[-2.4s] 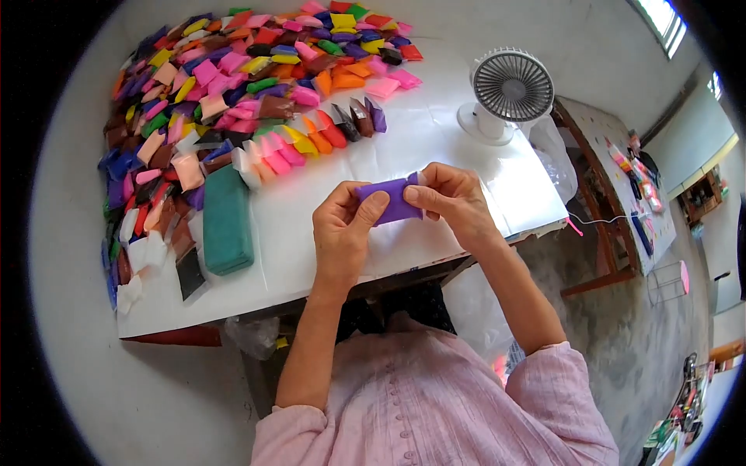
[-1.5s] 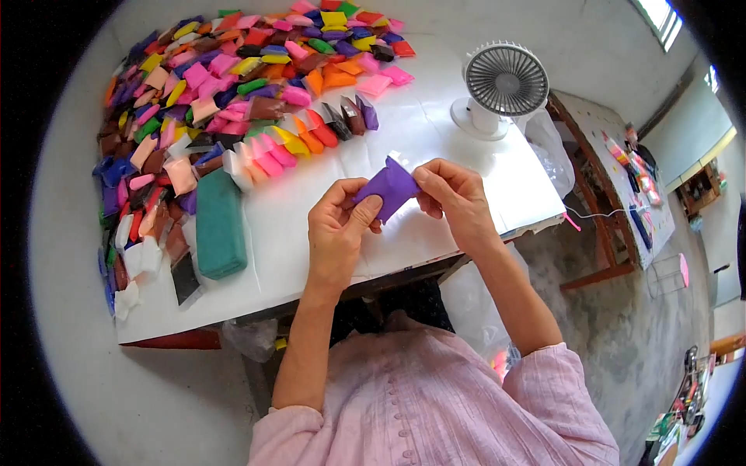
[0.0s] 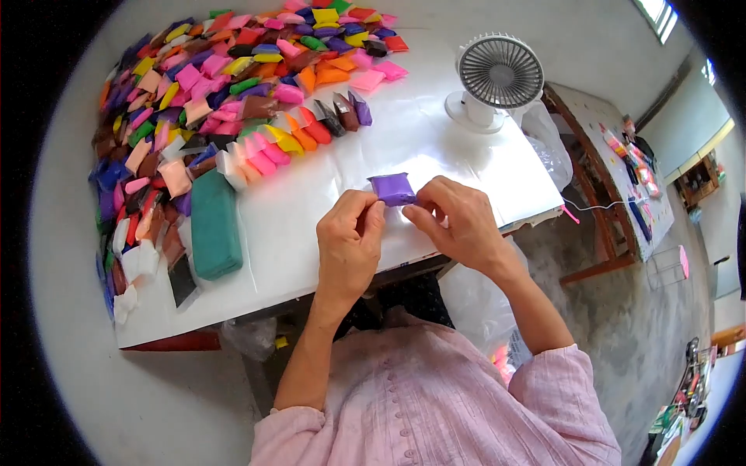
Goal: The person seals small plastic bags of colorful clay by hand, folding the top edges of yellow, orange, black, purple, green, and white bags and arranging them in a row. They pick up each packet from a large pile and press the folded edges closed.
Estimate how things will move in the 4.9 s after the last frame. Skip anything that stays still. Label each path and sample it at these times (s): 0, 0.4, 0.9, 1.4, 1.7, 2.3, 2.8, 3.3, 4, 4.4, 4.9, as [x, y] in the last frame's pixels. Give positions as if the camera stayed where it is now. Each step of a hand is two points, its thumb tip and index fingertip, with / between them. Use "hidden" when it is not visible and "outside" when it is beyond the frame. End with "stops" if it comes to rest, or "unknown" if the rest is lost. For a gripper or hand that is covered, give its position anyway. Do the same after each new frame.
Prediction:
purple clay packet: [393, 189] [388, 189] [394, 185] [391, 170] [400, 103] [369, 100] stops
left hand: [381, 203]/[377, 206] [383, 204]/[380, 210] [385, 214]/[382, 210] [379, 215]/[380, 205] [368, 205]/[367, 188] [362, 209]/[361, 192] [364, 210]/[361, 198] [367, 213]/[362, 209] [372, 216]/[364, 218] [370, 224]/[366, 221] [369, 231]/[367, 218]
right hand: [412, 209]/[428, 206] [410, 204]/[423, 206] [416, 211]/[431, 214] [388, 192]/[388, 188] [400, 122]/[399, 108] [380, 110]/[368, 94] [380, 112]/[370, 92] [416, 126]/[402, 104] [360, 60]/[350, 48] [316, 54]/[314, 53] [250, 86]/[249, 74]

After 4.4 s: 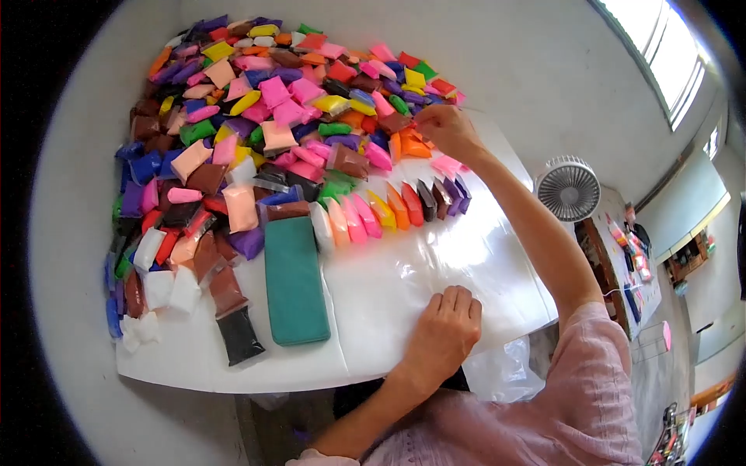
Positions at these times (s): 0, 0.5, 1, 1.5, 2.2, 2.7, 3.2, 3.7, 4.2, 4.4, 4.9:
green clay packet: [335, 129] [335, 129] [364, 112] [463, 269] [479, 292] [472, 295] [464, 292] [480, 301] [481, 293] stops
left hand: [466, 318]/[464, 315] [464, 323]/[463, 311] [468, 306]/[464, 289] [457, 283]/[450, 265] [476, 301]/[469, 289] [476, 304]/[468, 299] [469, 299]/[460, 295] [470, 294]/[469, 308] [467, 291]/[466, 305] [466, 291]/[465, 304] [472, 304]/[463, 311]
right hand: [422, 128]/[417, 124] [343, 133]/[343, 119] [384, 114]/[375, 101] [483, 276]/[476, 255] [482, 288]/[486, 288] [480, 284]/[487, 292] [478, 294]/[482, 303] [488, 289]/[491, 304] [480, 298]/[474, 304] [487, 282]/[478, 297] [492, 269]/[493, 289]

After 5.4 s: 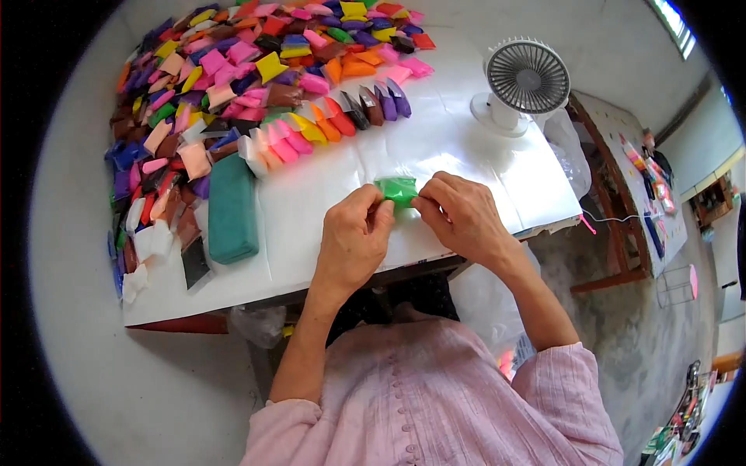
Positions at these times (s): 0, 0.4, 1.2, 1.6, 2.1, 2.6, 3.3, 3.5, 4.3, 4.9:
green clay packet: [396, 191] [410, 188] [434, 82] [413, 96] [410, 93] [410, 93] [410, 93] [414, 90] [427, 89] [429, 89]
left hand: [389, 203]/[381, 210] [393, 214]/[388, 216] [385, 205]/[378, 201] [384, 208]/[379, 208] [385, 209]/[378, 208] [385, 209]/[377, 210] [387, 209]/[381, 209] [386, 207]/[383, 207] [386, 207]/[385, 199] [399, 102]/[397, 89]
right hand: [419, 203]/[433, 203] [431, 210]/[446, 218] [435, 98]/[451, 97] [418, 111]/[422, 95] [429, 108]/[431, 84] [405, 130]/[392, 94] [421, 110]/[421, 78] [420, 105]/[420, 84] [431, 100]/[435, 99] [434, 101]/[437, 99]

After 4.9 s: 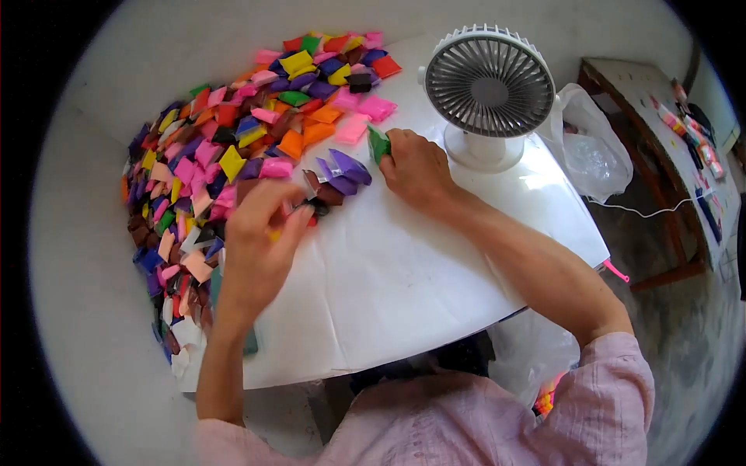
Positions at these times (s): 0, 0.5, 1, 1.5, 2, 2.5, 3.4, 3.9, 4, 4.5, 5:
purple clay packet: [351, 168] [356, 172] [341, 128] [339, 116] stops
green clay packet: [378, 144] [379, 144] [381, 144] [383, 145] [386, 147] [372, 153] [382, 154] [393, 155] stops
blue clay packet: [247, 126] [247, 126] [247, 126] [247, 126] [247, 126] [258, 156] [332, 303] [388, 343] [391, 349] [407, 377] [439, 405]
left hand: [303, 216]/[299, 197] [345, 171]/[342, 155] [322, 111]/[317, 115] [257, 91]/[262, 89] [238, 124]/[238, 112] [252, 137]/[240, 124] [292, 295]/[321, 288] [376, 343]/[382, 337] [381, 346]/[385, 344] [403, 373]/[407, 353] [423, 409]/[419, 374]
right hand: [388, 157]/[394, 151] [388, 157]/[396, 152] [389, 158]/[396, 151] [387, 155]/[395, 151] [384, 157]/[392, 150] [374, 170]/[376, 156] [368, 209]/[394, 208] [391, 350]/[406, 336] [394, 355]/[409, 342] [419, 379]/[432, 379] [444, 427]/[460, 419]

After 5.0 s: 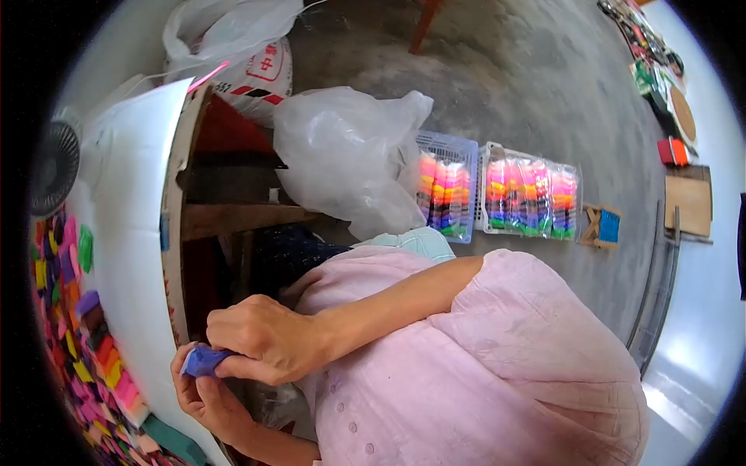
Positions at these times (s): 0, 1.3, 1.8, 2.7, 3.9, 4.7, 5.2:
blue clay packet: [204, 360] [242, 315] [240, 315] [236, 300] [261, 294] [277, 265] [250, 287]
large translucent white plastic bag: [347, 155] [347, 155] [347, 155] [347, 155] [347, 157] [349, 154] [319, 149]
left hand: [200, 376]/[192, 349] [237, 345]/[224, 319] [241, 343]/[235, 325] [237, 334]/[235, 311] [263, 306]/[264, 307] [275, 282]/[276, 275] [261, 306]/[264, 299]
right hand: [224, 373]/[231, 351] [261, 324]/[284, 301] [255, 327]/[270, 302] [252, 312]/[270, 286] [349, 221]/[352, 203] [392, 194]/[394, 188] [239, 296]/[247, 284]

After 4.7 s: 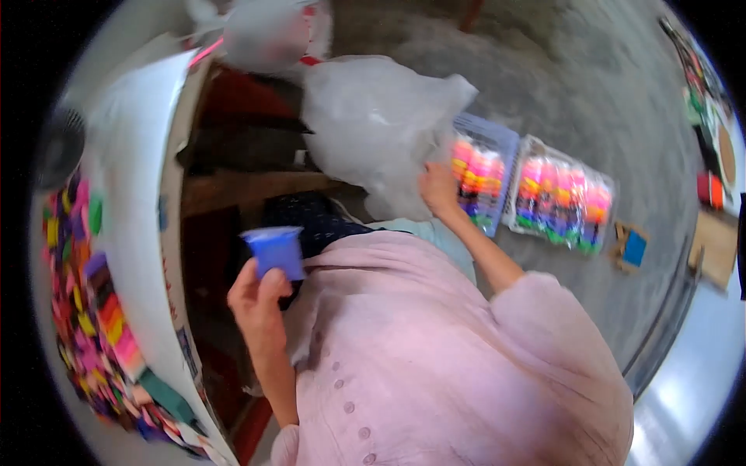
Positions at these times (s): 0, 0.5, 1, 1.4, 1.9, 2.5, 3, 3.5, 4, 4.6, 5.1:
green clay packet: [94, 216] [94, 216] [94, 216] [94, 216] [94, 216] [94, 216] [94, 216] [94, 216] [97, 226] [100, 204] [130, 337]
blue clay packet: [276, 252] [243, 277] [214, 304] [188, 334] [147, 356] [134, 367] [72, 287] [88, 257] stops
large translucent white plastic bag: [379, 128] [208, 308] stops
left hand: [272, 270]/[275, 260] [254, 295]/[259, 286] [229, 316]/[238, 306] [214, 348]/[203, 345] [172, 364]/[169, 369] [166, 378]/[156, 384] [134, 362]/[134, 356] [136, 361]/[139, 357] [135, 361]/[138, 355] [136, 361]/[137, 355] [130, 372]/[128, 359]
right hand: [418, 178]/[421, 171] [232, 284]/[242, 271] [210, 297]/[224, 292] [179, 308]/[200, 310] [164, 347]/[163, 332] [161, 373]/[159, 362] [81, 292]/[81, 275] [96, 257]/[93, 245] [89, 254]/[84, 246] [98, 235]/[76, 223] [134, 353]/[108, 385]

